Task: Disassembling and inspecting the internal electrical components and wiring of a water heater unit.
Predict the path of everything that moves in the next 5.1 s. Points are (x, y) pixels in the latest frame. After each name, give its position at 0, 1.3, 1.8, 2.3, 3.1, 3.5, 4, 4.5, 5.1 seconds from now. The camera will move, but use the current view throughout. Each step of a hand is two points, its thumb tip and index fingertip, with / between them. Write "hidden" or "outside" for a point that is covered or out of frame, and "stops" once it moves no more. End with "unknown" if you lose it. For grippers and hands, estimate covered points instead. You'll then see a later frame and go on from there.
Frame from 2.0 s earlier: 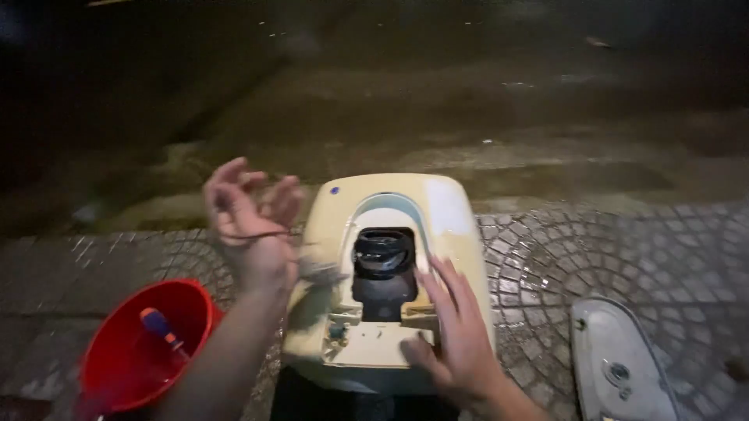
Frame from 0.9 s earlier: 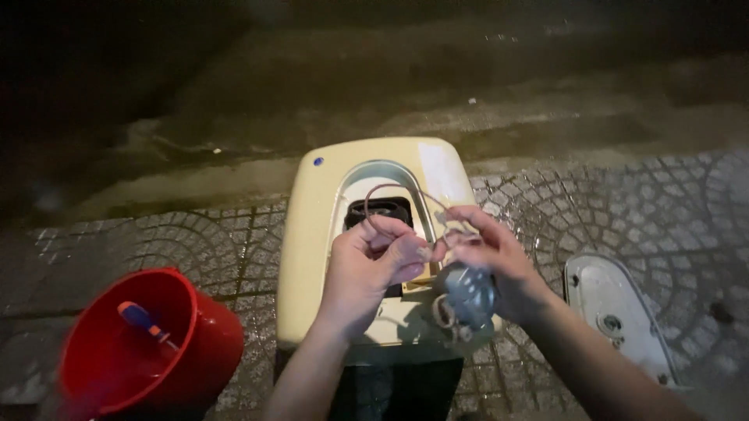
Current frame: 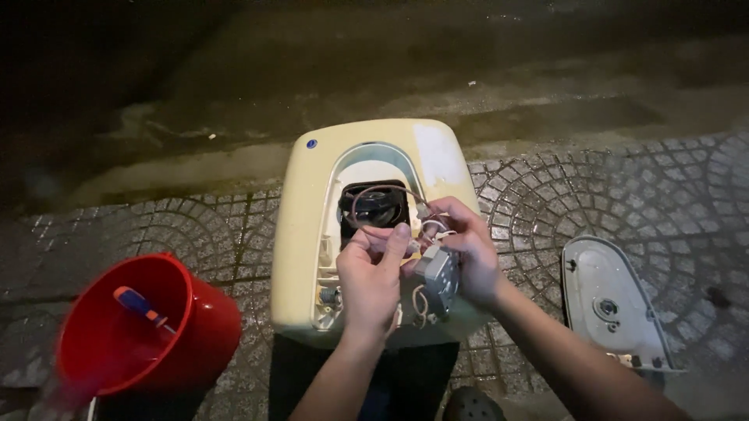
cream water heater body: (377, 232) (381, 236) (385, 242) (391, 242) (382, 237) (373, 227) stops
gray thermostat with wires: (437, 276) (432, 206) (431, 208) (436, 207) (417, 216) (395, 234) (404, 233) (415, 235) (451, 252)
left hand: (404, 225)/(401, 237) (307, 203)/(283, 208) (309, 207)/(285, 214) (316, 209)/(296, 218) (303, 187)/(289, 172) (373, 165)/(369, 148) (383, 160)/(380, 152) (386, 155)/(385, 156) (395, 144)/(396, 175)
right hand: (445, 242)/(420, 211) (437, 146)/(432, 161) (432, 148)/(429, 166) (436, 150)/(432, 173) (408, 154)/(406, 172) (394, 169)/(382, 182) (401, 176)/(387, 171) (409, 170)/(395, 188) (436, 156)/(418, 193)

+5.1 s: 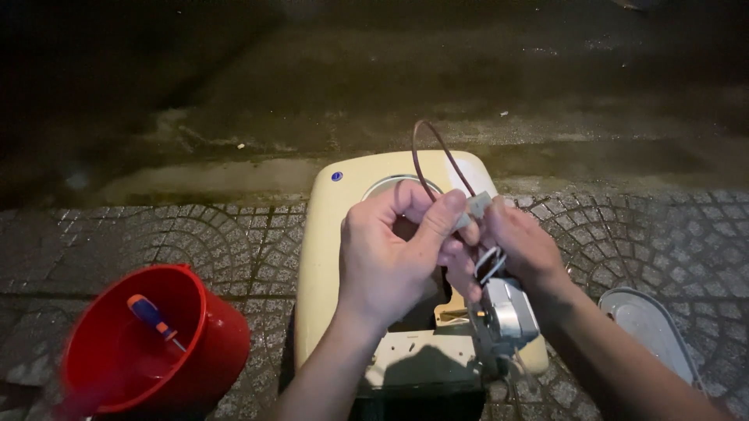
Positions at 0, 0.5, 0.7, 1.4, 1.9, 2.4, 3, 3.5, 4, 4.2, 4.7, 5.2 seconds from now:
gray thermostat with wires: (506, 316) (504, 319) (495, 309) (552, 323) (500, 267) (480, 277) (479, 278) (455, 253) (468, 257) (471, 263) stops
left hand: (457, 194)/(453, 226) (462, 196)/(452, 230) (429, 177)/(447, 199) (453, 216)/(457, 218) (344, 169)/(362, 169) (454, 259)/(462, 228) (436, 267)/(461, 215) (436, 260)/(432, 212) (475, 307)/(470, 248) (468, 302)/(475, 255) (464, 301)/(479, 256) (467, 301)/(481, 257)
right hand: (492, 204)/(465, 239) (495, 210)/(472, 249) (486, 217)/(465, 239) (508, 209)/(456, 255) (584, 201)/(444, 220) (534, 243)/(439, 247) (535, 246)/(446, 259) (463, 261)/(455, 227) (654, 224)/(643, 228) (684, 352)/(684, 347) outside/(631, 412) (606, 409)/(591, 398)

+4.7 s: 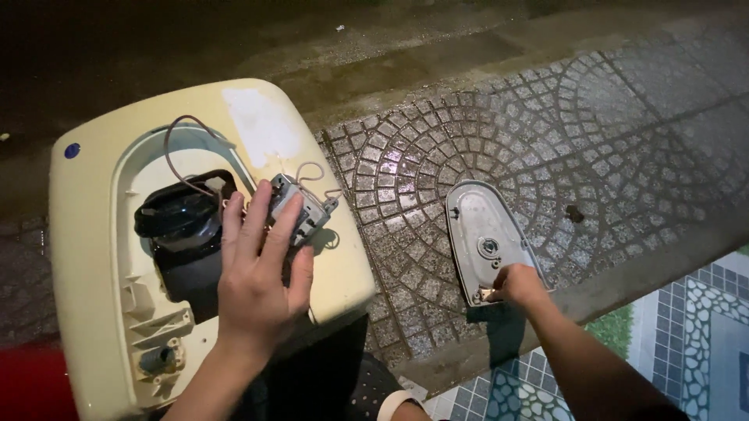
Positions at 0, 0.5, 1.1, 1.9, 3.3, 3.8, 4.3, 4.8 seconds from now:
gray arched plastic cover: (489, 242) (489, 242) (489, 242) (489, 242) (457, 157) (391, 123) (330, 162) (308, 163)
left hand: (303, 252)/(298, 201) (306, 252)/(301, 202) (305, 253)/(299, 202) (302, 253)/(297, 202) (316, 257)/(310, 201) (309, 253)/(307, 209) (329, 278)/(276, 223) (316, 260)/(279, 219)
right hand: (493, 302)/(499, 288) (479, 294)/(469, 290) (488, 283)/(485, 280) (484, 285)/(479, 280) (507, 238)/(504, 229) (487, 242)/(483, 234) (464, 270)/(457, 260) (458, 265)/(453, 259)

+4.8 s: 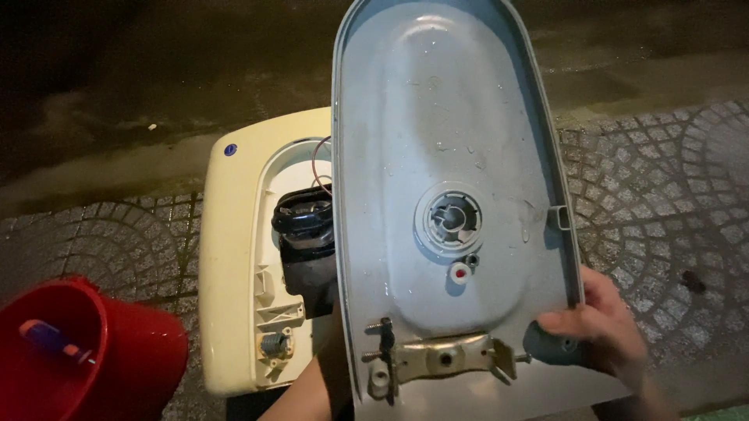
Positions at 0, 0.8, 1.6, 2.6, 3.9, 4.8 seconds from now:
gray thermostat with wires: hidden hidden (358, 212) (360, 201) (324, 166) (317, 162)
gray arched plastic cover: (451, 205) (491, 192) (443, 166) (431, 159) (455, 157) (556, 242)
left hand: (399, 276)/(375, 234) (400, 266)/(388, 214) (362, 263)/(386, 230) (387, 257)/(399, 262) (336, 193)/(330, 150) (228, 115)/(256, 119)
right hand: (557, 313)/(551, 305) (544, 312)/(519, 248) (506, 239)/(499, 243) (415, 261)/(427, 254) (497, 119)/(487, 130) (589, 230)/(584, 237)

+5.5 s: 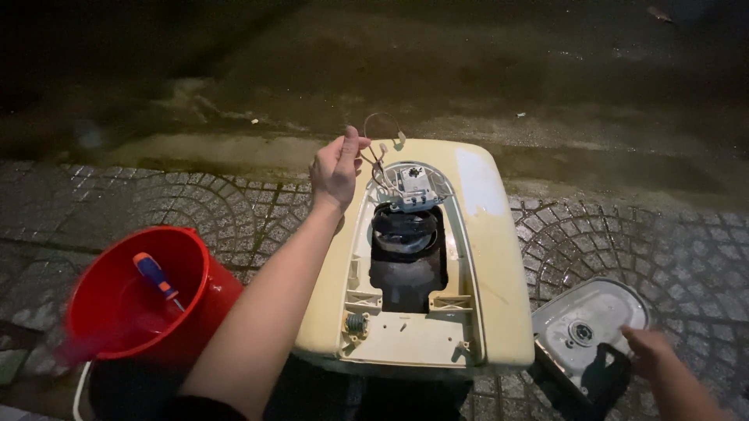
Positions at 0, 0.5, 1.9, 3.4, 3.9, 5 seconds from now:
gray thermostat with wires: (411, 188) (416, 191) (422, 191) (423, 212) (420, 214) (426, 216)
gray arched plastic cover: (585, 332) (600, 302) stops
left hand: (350, 131)/(370, 146) (356, 131)/(369, 147) (356, 150)/(357, 142) (416, 192)/(424, 189) (417, 194)/(422, 188) (408, 203)/(412, 202)
right hand: (617, 334)/(624, 341) (475, 175)/(475, 160) (417, 218)/(420, 168) (418, 238)/(443, 185) (414, 242)/(440, 189) (418, 245)/(444, 190)

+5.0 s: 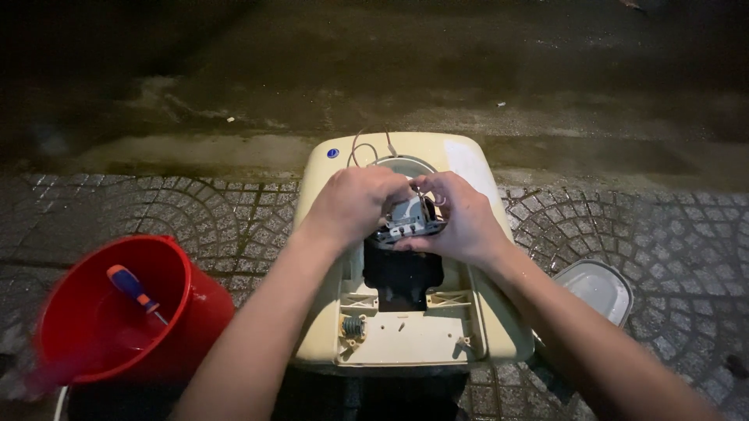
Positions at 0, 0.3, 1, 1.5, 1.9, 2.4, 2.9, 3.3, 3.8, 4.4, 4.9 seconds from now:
gray thermostat with wires: (408, 215) (408, 217) (404, 221) (402, 225) (402, 224) (406, 224) (406, 223) (406, 222) (451, 227) (498, 243) (505, 245)
left hand: (389, 203)/(393, 203) (394, 189)/(403, 200) (369, 205)/(393, 205) (386, 198)/(398, 195) (396, 200)/(395, 201) (403, 202)/(402, 198) (392, 210)/(405, 207) (400, 199)/(395, 198) (417, 211)/(425, 197) (459, 222)/(460, 218) (464, 231)/(474, 213)
right hand: (403, 245)/(425, 188) (401, 242)/(429, 185) (403, 248)/(427, 189) (405, 245)/(424, 195) (400, 246)/(425, 198) (401, 249)/(423, 204) (400, 247)/(426, 200) (400, 246)/(418, 206) (420, 258)/(511, 165) (473, 237)/(495, 196) (467, 254)/(508, 193)

